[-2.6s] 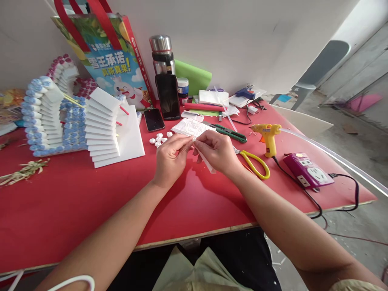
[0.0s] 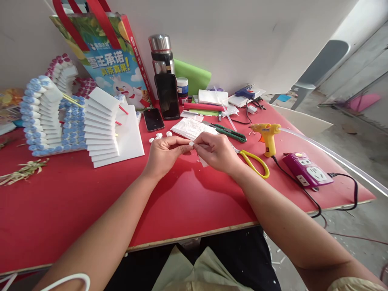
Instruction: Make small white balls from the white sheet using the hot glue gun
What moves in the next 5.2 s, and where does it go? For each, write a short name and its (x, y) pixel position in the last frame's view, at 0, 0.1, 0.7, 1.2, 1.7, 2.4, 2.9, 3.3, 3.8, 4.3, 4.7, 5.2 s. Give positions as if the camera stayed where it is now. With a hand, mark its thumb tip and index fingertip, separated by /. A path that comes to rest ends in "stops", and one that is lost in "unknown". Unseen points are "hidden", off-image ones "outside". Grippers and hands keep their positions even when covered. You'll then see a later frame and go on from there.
white tissue strip rolled into a ball: (193, 145) (192, 146) (197, 151) (200, 149) (189, 140) (188, 145) (188, 146) (190, 145) (191, 143) (191, 143) (190, 143) (198, 147)
right hand: (197, 147)/(197, 151) (196, 148)/(196, 152) (194, 139)/(198, 148) (196, 136)/(190, 145) (191, 142)/(189, 147) (193, 147)/(189, 151) (192, 146)/(191, 153) (192, 146)/(191, 154) (192, 143)/(192, 152) (197, 148)/(195, 153) (193, 146)/(194, 154) (195, 137)/(192, 145)

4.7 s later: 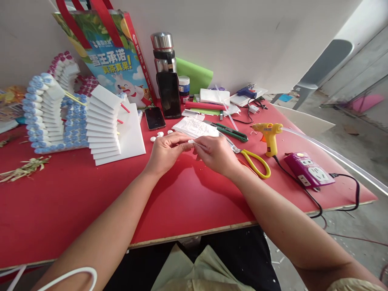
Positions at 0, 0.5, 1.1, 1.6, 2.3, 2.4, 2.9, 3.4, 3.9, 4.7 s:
white tissue strip rolled into a ball: (191, 141) (199, 145) (193, 142) (197, 145) (199, 149) (198, 149) (193, 142) (190, 145) (198, 148) (198, 148)
right hand: (194, 145)/(195, 153) (196, 136)/(193, 144) (190, 143)/(196, 147) (197, 139)/(196, 148) (195, 144)/(196, 147) (194, 145)/(194, 149) (197, 143)/(197, 148) (194, 147)/(193, 151) (197, 138)/(193, 143) (195, 140)/(192, 145)

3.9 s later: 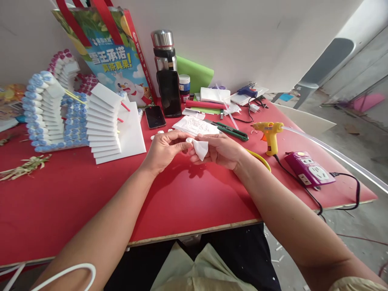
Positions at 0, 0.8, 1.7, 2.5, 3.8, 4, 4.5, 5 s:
white tissue strip rolled into a ball: (198, 147) (198, 147) (192, 142) (197, 145) (189, 143) stops
right hand: (197, 136)/(192, 141) (194, 139)/(192, 144) (197, 144)/(195, 146) (194, 142)/(194, 145) (195, 146)/(194, 151) (196, 142)/(197, 145) (192, 146)/(197, 149) (197, 145)/(195, 149)

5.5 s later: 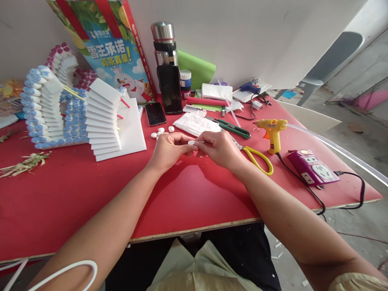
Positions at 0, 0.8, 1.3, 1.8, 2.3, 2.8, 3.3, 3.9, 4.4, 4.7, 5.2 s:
white tissue strip rolled into a ball: (192, 143) (200, 138) (193, 138) (194, 137) (199, 134) (195, 137) (196, 140) (193, 139) stops
left hand: (202, 146)/(197, 142) (198, 139)/(200, 136) (197, 140)/(201, 137) (202, 137)/(200, 137) (196, 137)/(197, 134) (197, 138)/(197, 135) (195, 140)/(199, 137) (199, 140)/(199, 139) (200, 139)/(198, 138) (200, 140)/(199, 135) (201, 141)/(198, 141)
right hand: (198, 145)/(196, 150) (199, 129)/(198, 140) (195, 139)/(199, 142) (198, 139)/(201, 142) (197, 144)/(197, 131) (197, 133)/(201, 134) (200, 137)/(195, 141) (195, 142)/(200, 144) (199, 142)/(200, 148) (199, 143)/(201, 148) (199, 144)/(197, 146)

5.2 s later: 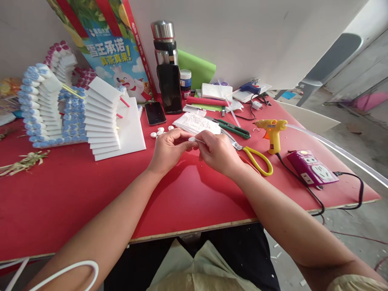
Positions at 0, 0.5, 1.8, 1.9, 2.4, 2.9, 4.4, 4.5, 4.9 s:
white tissue strip rolled into a ball: (192, 139) (192, 139) (199, 135) (198, 136) (198, 140) (197, 136) (189, 135) (188, 135) (182, 130)
yellow hot glue gun: (273, 130) (273, 130) (273, 130) (273, 130) (273, 130) (273, 130) (268, 128) (267, 124) (254, 99)
left hand: (202, 141)/(198, 141) (201, 141)/(195, 141) (198, 140)/(197, 142) (195, 140)/(195, 141) (200, 140)/(199, 142) (194, 136)/(193, 140) (186, 133)/(186, 139) (186, 133)/(188, 136) (186, 132)/(184, 130)
right hand: (199, 144)/(197, 146) (197, 140)/(198, 145) (201, 125)/(204, 141) (202, 123)/(204, 139) (200, 140)/(201, 143) (203, 132)/(203, 141) (261, 135)/(265, 140) unknown

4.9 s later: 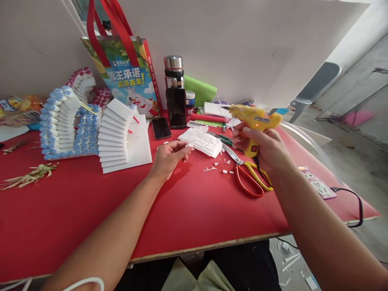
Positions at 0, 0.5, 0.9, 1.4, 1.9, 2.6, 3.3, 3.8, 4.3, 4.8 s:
yellow hot glue gun: (255, 123) (224, 148) (222, 150) (223, 150) (222, 152) (222, 151) (224, 150) (223, 152) (222, 152) (233, 146)
right hand: (243, 131)/(240, 131) (216, 155)/(215, 164) (214, 156)/(217, 166) (214, 157)/(210, 159) (213, 160)/(212, 163) (213, 158)/(210, 160) (214, 156)/(217, 164) (213, 159)/(216, 167) (212, 160)/(214, 166) (222, 151)/(220, 158)

